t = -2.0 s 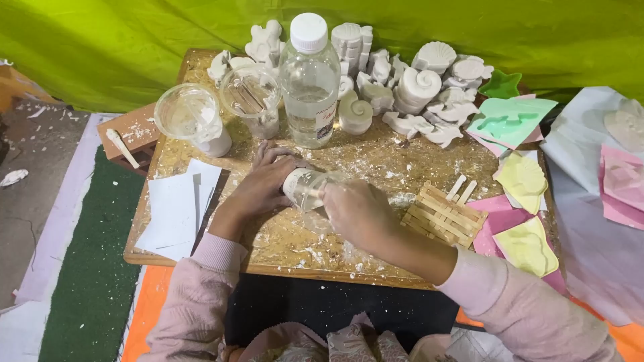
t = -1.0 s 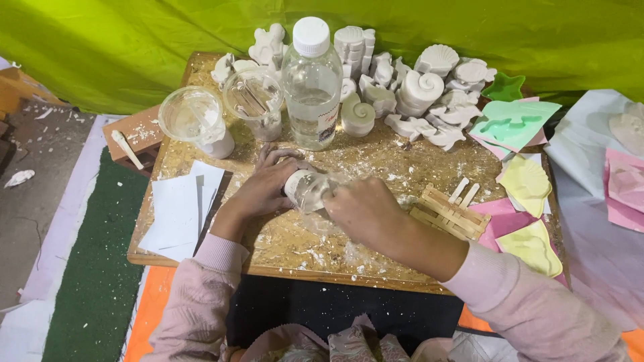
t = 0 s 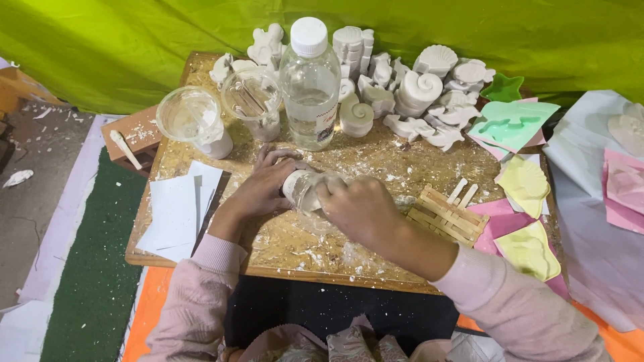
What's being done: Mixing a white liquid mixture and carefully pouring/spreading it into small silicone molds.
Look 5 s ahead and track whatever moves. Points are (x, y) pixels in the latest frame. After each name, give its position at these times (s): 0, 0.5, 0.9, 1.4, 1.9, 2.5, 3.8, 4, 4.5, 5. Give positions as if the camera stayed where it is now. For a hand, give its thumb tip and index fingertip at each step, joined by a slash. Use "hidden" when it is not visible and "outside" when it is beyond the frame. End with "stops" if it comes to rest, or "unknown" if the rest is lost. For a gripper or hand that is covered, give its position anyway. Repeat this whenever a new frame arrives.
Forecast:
wooden stirring stick: hidden hidden hidden (315, 206) hidden hidden (332, 204) (329, 210) (337, 212) (337, 212)
green silicone dolphin mold: (512, 124) (512, 124) (512, 124) (512, 124) (512, 124) (512, 124) (512, 124) (512, 124) (506, 126) (548, 127)
right hand: (329, 191)/(327, 191) (332, 208)/(327, 211) (320, 199)/(324, 197) (334, 210)/(338, 229) (335, 203)/(338, 213) (327, 193)/(325, 189) (354, 212)/(345, 207) (368, 226)/(357, 219) (534, 115)/(560, 114) (601, 117)/(630, 106)

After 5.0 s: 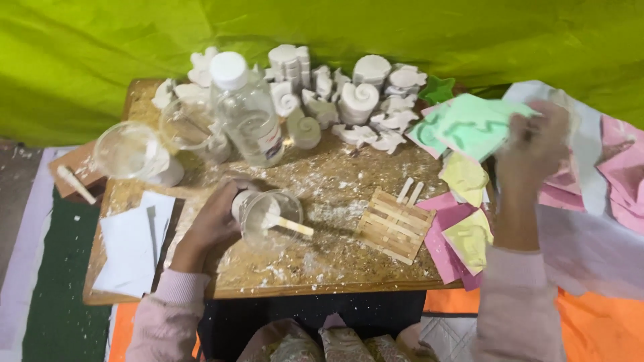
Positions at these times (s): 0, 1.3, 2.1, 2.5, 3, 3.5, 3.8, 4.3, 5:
clear plastic mixing cup: (267, 215) (249, 220) (241, 215) (251, 215) (249, 209) (248, 209) (246, 209) stops
wooden stirring stick: (291, 225) (260, 227) hidden hidden hidden hidden hidden hidden hidden
green silicone dolphin mold: (471, 126) (293, 218) stops
left hand: (267, 229)/(258, 193) (198, 187)/(242, 188) (214, 184)/(244, 187) (224, 182)/(249, 187) (223, 177)/(249, 182) (222, 173)/(250, 179) (217, 172)/(246, 178) (215, 168)/(245, 173) (210, 163)/(240, 167)
right hand: (509, 114)/(530, 104) (282, 237)/(279, 231) (250, 217)/(259, 217) (266, 220)/(264, 224) (266, 204)/(256, 204) (272, 221)/(270, 220) (254, 233)/(256, 234) (264, 219)/(256, 216) (272, 211)/(273, 204)

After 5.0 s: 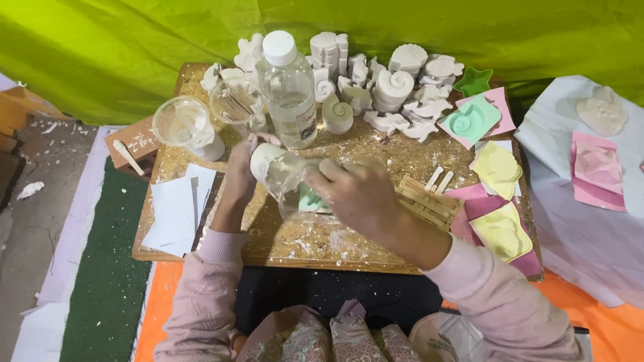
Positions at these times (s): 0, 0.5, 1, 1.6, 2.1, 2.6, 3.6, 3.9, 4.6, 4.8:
clear plastic mixing cup: (282, 175) (288, 173) (286, 172) (273, 174) (279, 174) (275, 177) (265, 192) (266, 194) (265, 190) (280, 185)
wooden stirring stick: hidden (309, 176) (322, 170) (311, 185) (331, 186) (343, 183) hidden hidden hidden hidden
clear plastic spoon: hidden hidden hidden hidden hidden hidden hidden (174, 122) (262, 109) (385, 170)
left hand: (254, 132)/(279, 140) (253, 130)/(278, 134) (249, 137)/(269, 140) (238, 145)/(258, 145) (243, 146)/(261, 147) (238, 151)/(257, 152) (226, 164)/(249, 167) (228, 164)/(250, 165) (232, 160)/(253, 160) (247, 156)/(261, 156)
right hand: (310, 176)/(311, 171) (326, 182)/(328, 183) (339, 182)/(340, 177) (334, 204)/(338, 206) (362, 187)/(359, 194) (370, 187)/(363, 191) (217, 118)/(198, 78) (172, 108)/(177, 111) (318, 86)/(308, 88) (461, 166)/(458, 165)

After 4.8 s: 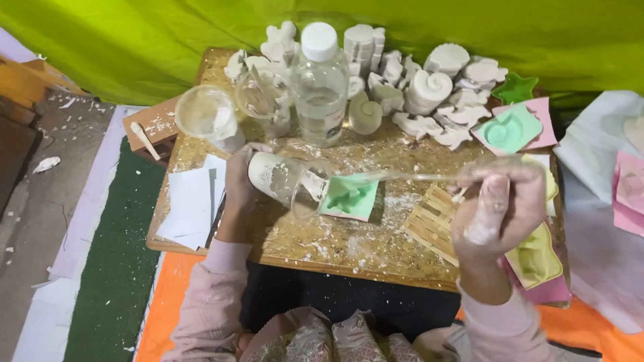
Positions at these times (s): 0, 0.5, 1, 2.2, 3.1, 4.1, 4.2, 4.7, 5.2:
clear plastic mixing cup: (287, 183) (329, 178) (327, 175) (325, 178) (325, 175) (331, 173) (331, 173) (332, 171) (328, 169)
clear plastic spoon: (408, 177) (377, 221) (368, 193) (344, 188) (349, 190) (367, 207) (372, 209) (364, 207) (361, 203)
left hand: (253, 153)/(267, 153) (302, 130)/(322, 133) (297, 128)/(317, 133) (301, 127)/(319, 135) (306, 126)/(323, 134) (313, 129)/(329, 137) (313, 128)/(329, 137) (311, 128)/(330, 136) (303, 126)/(324, 135)
right hand: (495, 178)/(489, 175) (397, 241)/(395, 239) (389, 213)/(390, 215) (357, 197)/(362, 204) (388, 205)/(371, 201) (416, 215)/(397, 210) (413, 213)/(394, 212) (398, 209)/(392, 210) (396, 207)/(385, 205)

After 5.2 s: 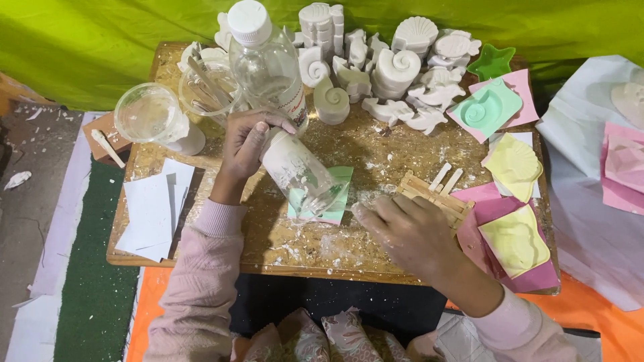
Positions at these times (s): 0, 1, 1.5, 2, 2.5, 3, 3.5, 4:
clear plastic mixing cup: (298, 169) (300, 165) (311, 169) (317, 172) (318, 169) (315, 170) (311, 167) (306, 166)
clear plastic spoon: (336, 206) (356, 186) (332, 185) (339, 180) (356, 185) (367, 188) (363, 188) (359, 189)
left hand: (265, 122)/(294, 131) (254, 112)/(286, 118) (270, 117)/(298, 122) (277, 118)/(305, 123) (276, 119)/(302, 125) (270, 118)/(300, 122) (261, 118)/(294, 123) (252, 118)/(286, 124)
right hand: (374, 211)/(363, 208) (408, 199)/(397, 198) (350, 192)/(339, 198) (362, 191)/(360, 194) (403, 186)/(395, 188) (414, 182)/(399, 188) (415, 188)/(390, 185) (410, 190)/(382, 186)

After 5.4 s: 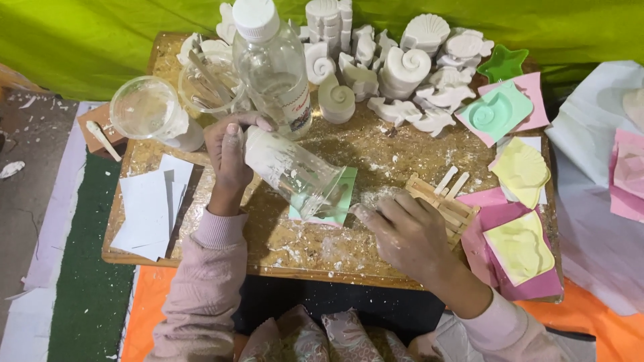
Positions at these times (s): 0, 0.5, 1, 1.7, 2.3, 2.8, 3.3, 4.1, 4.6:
clear plastic mixing cup: (292, 169) (291, 171) (287, 164) (300, 165) (297, 163) (292, 164) (291, 167) (302, 172) (305, 174)
clear plastic spoon: (336, 206) (335, 208) (349, 208) (319, 182) (321, 169) (309, 172) (303, 179) (322, 195) (333, 197)
left hand: (232, 121)/(269, 125) (232, 124)/(268, 128) (227, 119)/(264, 122) (250, 120)/(279, 121) (246, 122)/(278, 121) (240, 117)/(274, 120) (242, 114)/(273, 119) (263, 116)/(286, 130) (271, 112)/(292, 127)
right hand: (382, 210)/(363, 213) (382, 214)/(362, 215) (404, 218)/(384, 217) (351, 193)/(334, 191) (365, 184)/(341, 175) (345, 185)/(331, 192) (323, 191)/(325, 194) (344, 208)/(341, 206) (358, 204)/(350, 201)

